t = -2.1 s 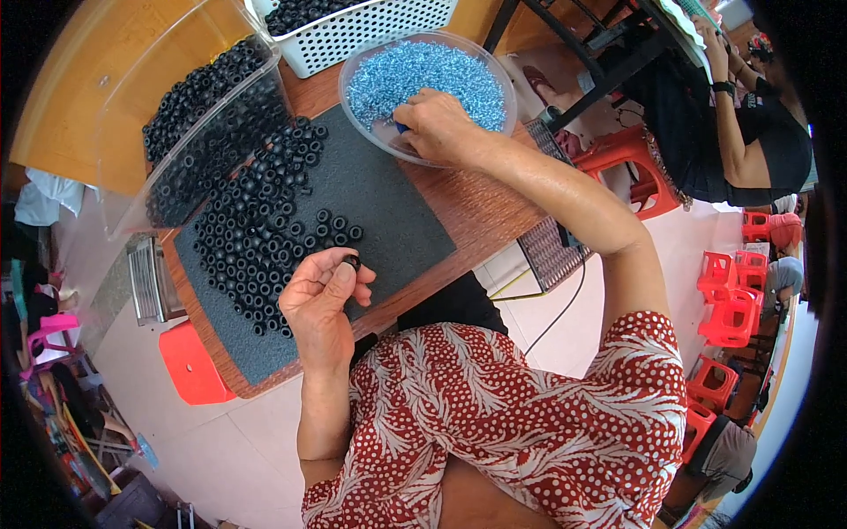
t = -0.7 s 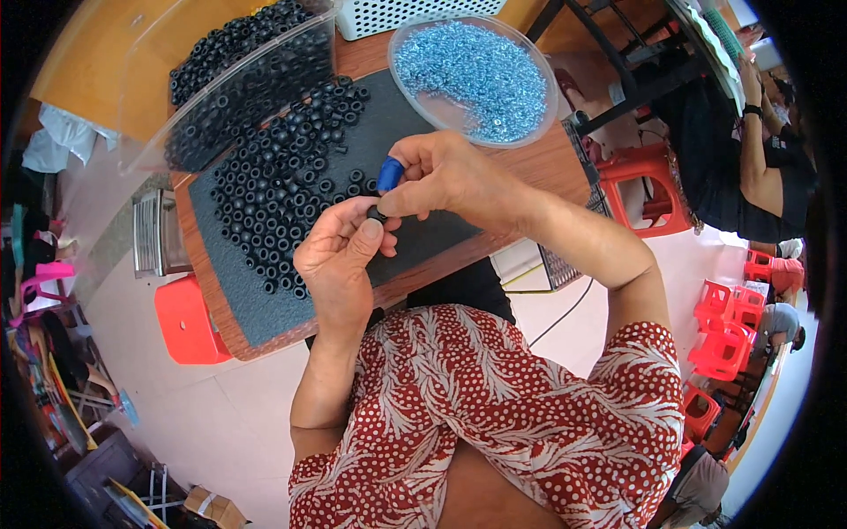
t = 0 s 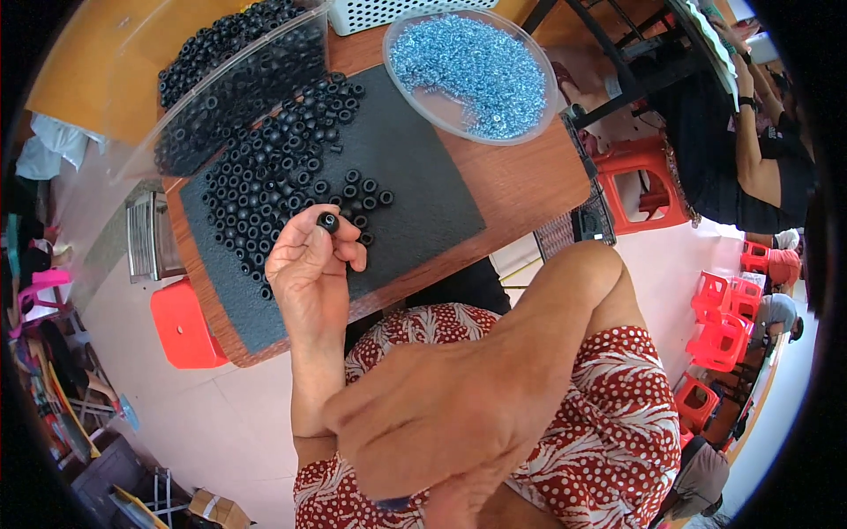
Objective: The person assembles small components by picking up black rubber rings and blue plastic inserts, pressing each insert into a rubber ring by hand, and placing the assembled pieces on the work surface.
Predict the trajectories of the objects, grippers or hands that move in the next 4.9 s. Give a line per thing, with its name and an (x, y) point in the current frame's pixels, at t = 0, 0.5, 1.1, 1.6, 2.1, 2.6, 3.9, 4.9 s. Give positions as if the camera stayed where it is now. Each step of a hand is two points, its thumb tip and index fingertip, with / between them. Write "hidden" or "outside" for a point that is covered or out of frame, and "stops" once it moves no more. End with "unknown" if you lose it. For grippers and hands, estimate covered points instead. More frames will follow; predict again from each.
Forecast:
black rubber ring: (327, 222) (286, 237) (298, 233) (331, 222) (355, 222) (361, 221) (365, 223) (370, 224)
small translucent blue insert: (328, 221) (287, 235) (298, 231) (331, 221) hidden hidden hidden hidden
small black peg: (335, 148) hidden hidden (343, 209) hidden hidden hidden hidden
left hand: (316, 225)/(330, 209) (276, 244)/(288, 224) (288, 239)/(297, 218) (321, 229)/(329, 209) (346, 230)/(351, 207) (360, 225)/(359, 207) (368, 224)/(368, 205) (355, 223)/(364, 212)
right hand: outside/(440, 474) (342, 249)/(346, 231) (338, 151)/(351, 138) (362, 206)/(364, 185) (380, 213)/(370, 198) (383, 213)/(376, 196) (383, 211)/(380, 201) (385, 241)/(383, 202)

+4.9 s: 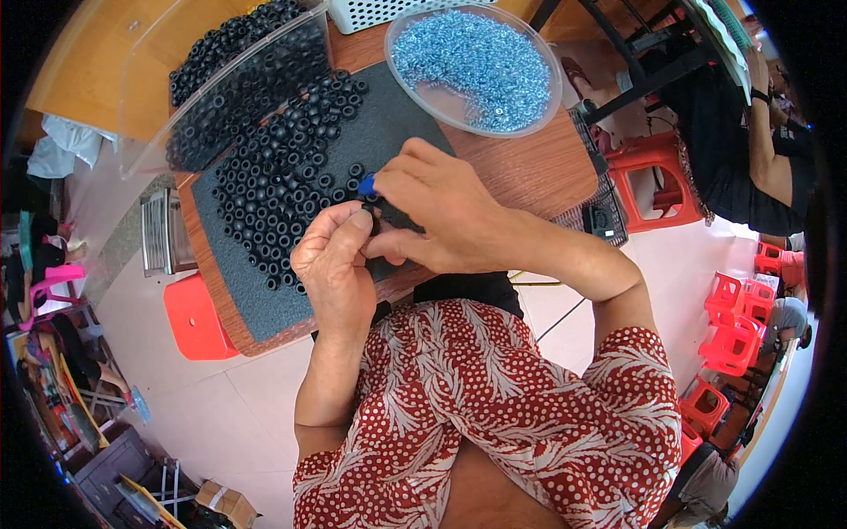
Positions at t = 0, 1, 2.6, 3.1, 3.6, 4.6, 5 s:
black rubber ring: (372, 216) (381, 236) (392, 243) (392, 245) (392, 247) hidden hidden
left hand: (358, 214)/(367, 204) (364, 232)/(386, 225) (380, 234)/(394, 231) (369, 235)/(386, 231) (378, 242)/(398, 235) (375, 216)/(394, 216) (368, 217)/(384, 215)
right hand: (386, 232)/(383, 194) (395, 250)/(416, 226) (395, 262)/(417, 232) (390, 274)/(416, 232) (403, 258)/(426, 234) (399, 242)/(413, 222) (385, 252)/(403, 218)

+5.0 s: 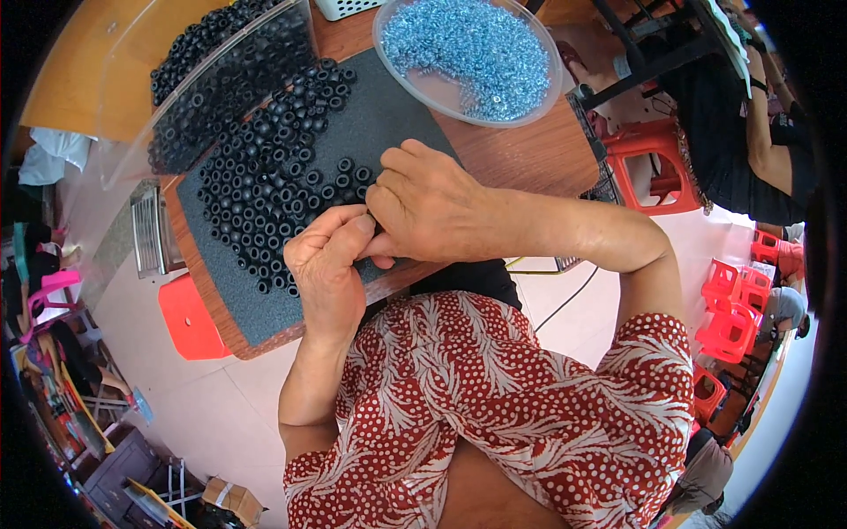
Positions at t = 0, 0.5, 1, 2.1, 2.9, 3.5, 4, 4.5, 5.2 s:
black rubber ring: hidden (377, 235) hidden (359, 203) (356, 203) hidden hidden hidden hidden
left hand: (361, 215)/(378, 212) (363, 231)/(385, 229) (372, 241)/(394, 251) (363, 207)/(366, 194) (354, 202)/(363, 186) (368, 193)/(368, 194) (440, 166)/(425, 166) (499, 198)/(490, 190) (491, 226)/(498, 213)
right hand: (380, 250)/(398, 215) (396, 246)/(414, 226) (401, 264)/(418, 239) (382, 235)/(394, 214) (388, 227)/(388, 219) (392, 215)/(398, 215) (503, 140)/(509, 160) (516, 151)/(527, 162) (479, 176)/(485, 174)

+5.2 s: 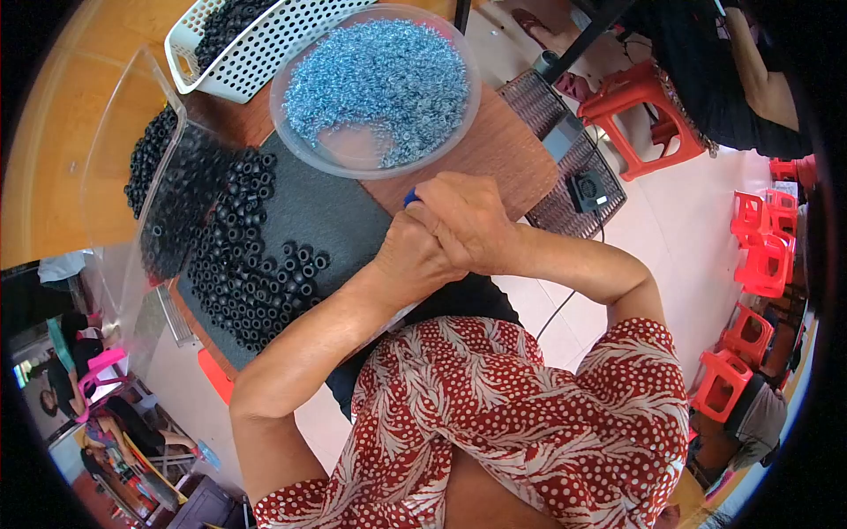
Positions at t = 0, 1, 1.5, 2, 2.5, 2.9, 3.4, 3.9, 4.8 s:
black rubber ring: hidden hidden (381, 216) (355, 237) (342, 246) (337, 250) hidden hidden (340, 252)
left hand: (457, 246)/(461, 232) (434, 213)/(431, 204) (371, 209)/(385, 208) (350, 240)/(359, 215) (337, 245)/(346, 229) (335, 251)/(337, 231) (341, 259)/(351, 242) (336, 254)/(343, 239) (337, 247)/(345, 235)
right hand: (418, 211)/(424, 207) (435, 183)/(445, 184) (410, 216)/(416, 206) (376, 232)/(377, 221) (356, 236)/(366, 232) (346, 237)/(357, 237) (348, 258)/(374, 250) (339, 254)/(361, 256) (333, 238)/(356, 263)

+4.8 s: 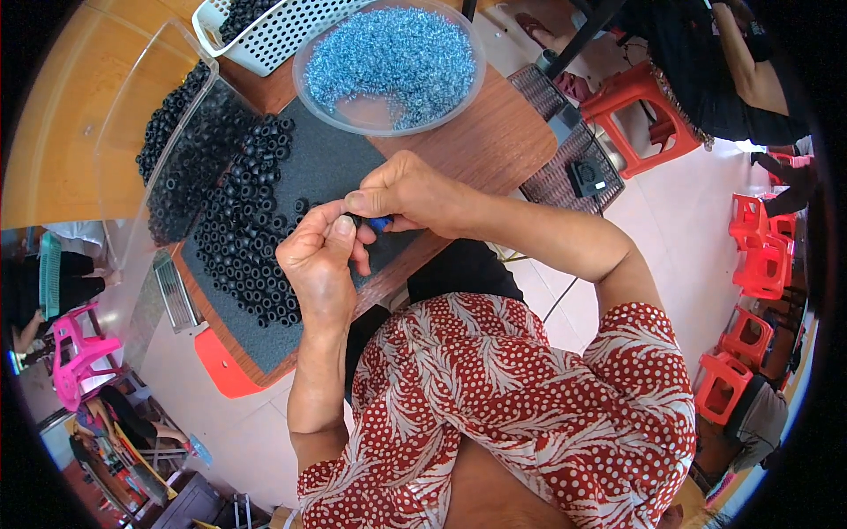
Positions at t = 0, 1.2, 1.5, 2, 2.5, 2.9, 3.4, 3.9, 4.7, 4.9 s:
black rubber ring: (351, 218) (345, 215) (338, 214) (343, 211) (335, 221) (334, 226) (333, 232) (338, 235) stops
left hand: (347, 214)/(357, 203) (340, 211)/(350, 202) (332, 212)/(341, 201) (333, 210)/(344, 205) (330, 221)/(338, 205) unknown
right hand: (346, 201)/(367, 230) (369, 225)/(373, 209) (363, 213)/(371, 208) (357, 210)/(366, 200) (352, 210)/(364, 202) (351, 217)/(364, 210) (348, 228)/(361, 220) (352, 224)/(367, 217) (358, 235)/(363, 225) (355, 244)/(358, 227)

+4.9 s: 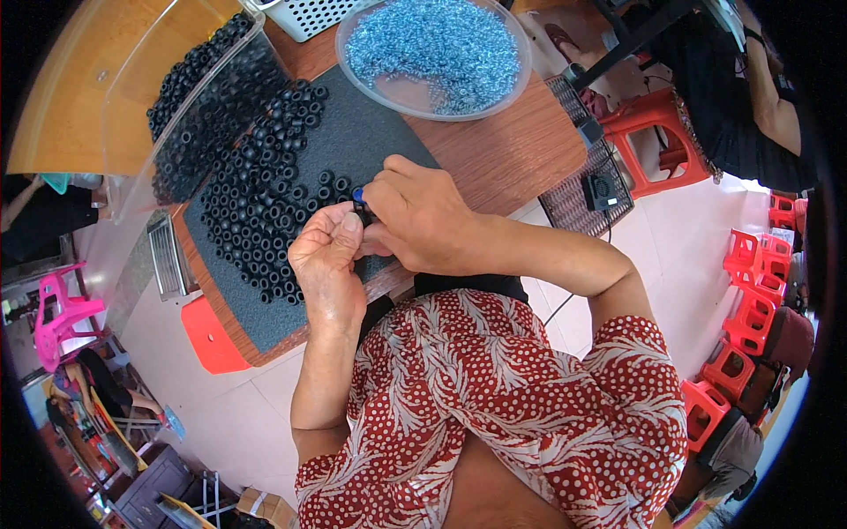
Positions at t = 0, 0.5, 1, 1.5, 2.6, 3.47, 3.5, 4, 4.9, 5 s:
black rubber ring: (361, 214) (365, 215) (369, 217) hidden (352, 210) (333, 214) (331, 213) (312, 220) (332, 220) (332, 220)
left hand: (349, 211)/(356, 205) (359, 214)/(370, 208) (354, 208)/(364, 202) (352, 212)/(363, 204) (354, 215)/(359, 203) (335, 218)/(331, 200) (332, 218)/(329, 200) (310, 223)/(307, 207) (327, 223)/(325, 206) (327, 223)/(326, 206)
right hand: (375, 227)/(382, 210) (390, 238)/(394, 224) (383, 236)/(397, 214) (376, 235)/(379, 213) (376, 229)/(382, 212) (375, 195)/(375, 185) (374, 174)/(374, 164) (353, 128)/(355, 118) (335, 208)/(327, 196) (336, 208)/(328, 195)

